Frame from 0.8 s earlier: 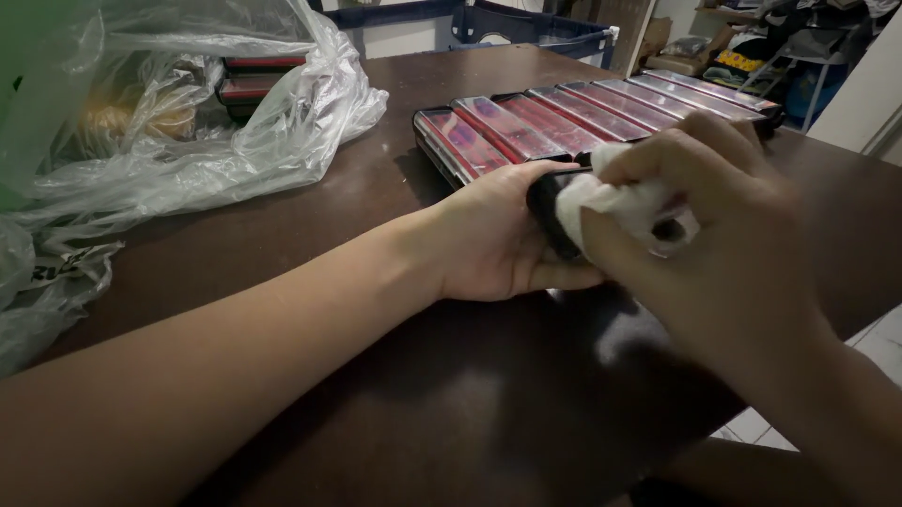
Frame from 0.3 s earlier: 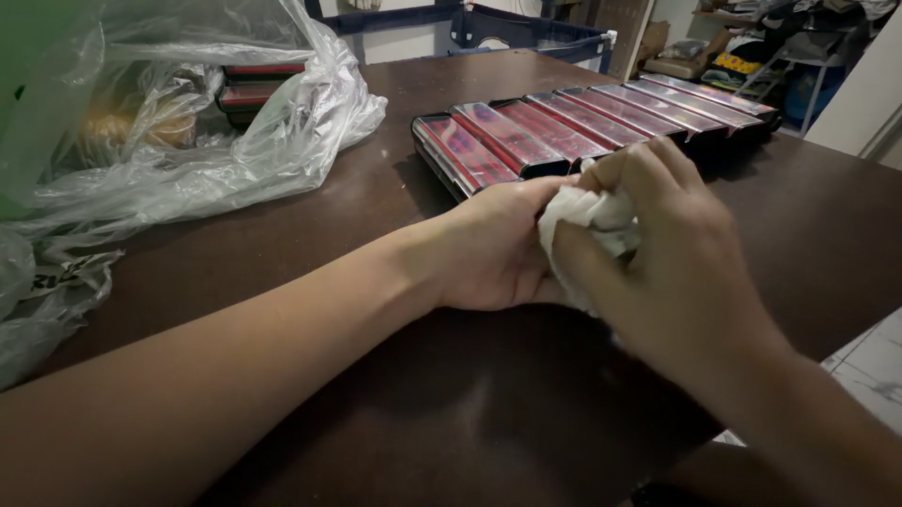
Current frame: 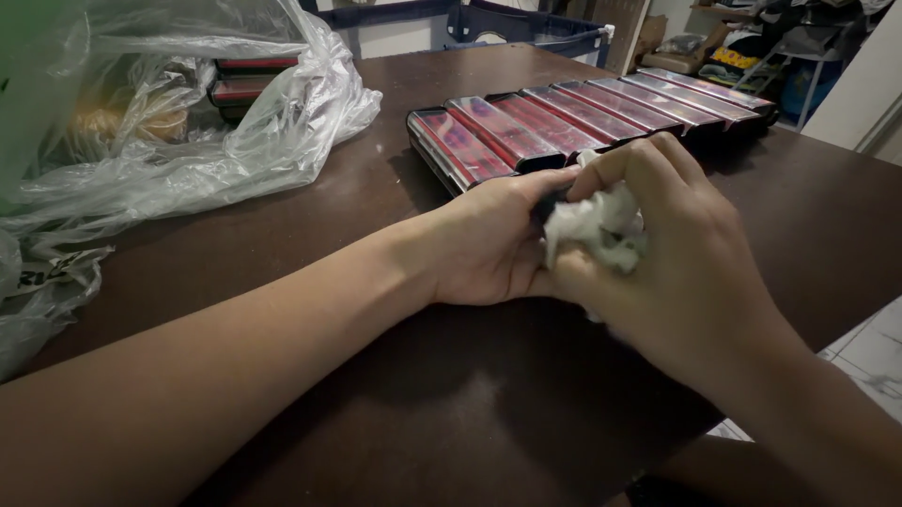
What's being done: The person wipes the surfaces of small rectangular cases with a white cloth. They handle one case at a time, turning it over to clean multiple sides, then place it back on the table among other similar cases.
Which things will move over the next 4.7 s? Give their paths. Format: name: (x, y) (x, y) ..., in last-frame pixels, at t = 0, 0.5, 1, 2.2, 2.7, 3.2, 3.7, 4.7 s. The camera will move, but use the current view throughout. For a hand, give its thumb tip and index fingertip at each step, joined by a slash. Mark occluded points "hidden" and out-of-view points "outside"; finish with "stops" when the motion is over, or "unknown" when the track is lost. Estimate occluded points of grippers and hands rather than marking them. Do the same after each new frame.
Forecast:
small black rectangular case: (585, 214) (585, 219) (585, 224) (612, 227) (598, 224) (600, 222) (595, 224) (592, 226)
crumpled white cloth: (598, 228) (609, 237) (596, 218) (684, 178) (585, 225) (641, 193) (635, 196) (632, 200)
left hand: (572, 167)/(613, 211) (578, 163)/(618, 206) (572, 170)/(615, 210) (586, 161)/(644, 231) (570, 164)/(611, 225) (578, 165)/(614, 220) stops
right hand: (576, 254)/(589, 185) (584, 273)/(588, 196) (589, 211)/(596, 186) (707, 170)/(744, 139) (595, 231)/(588, 191) (644, 190)/(628, 160) (654, 197)/(621, 165) (649, 207)/(618, 177)

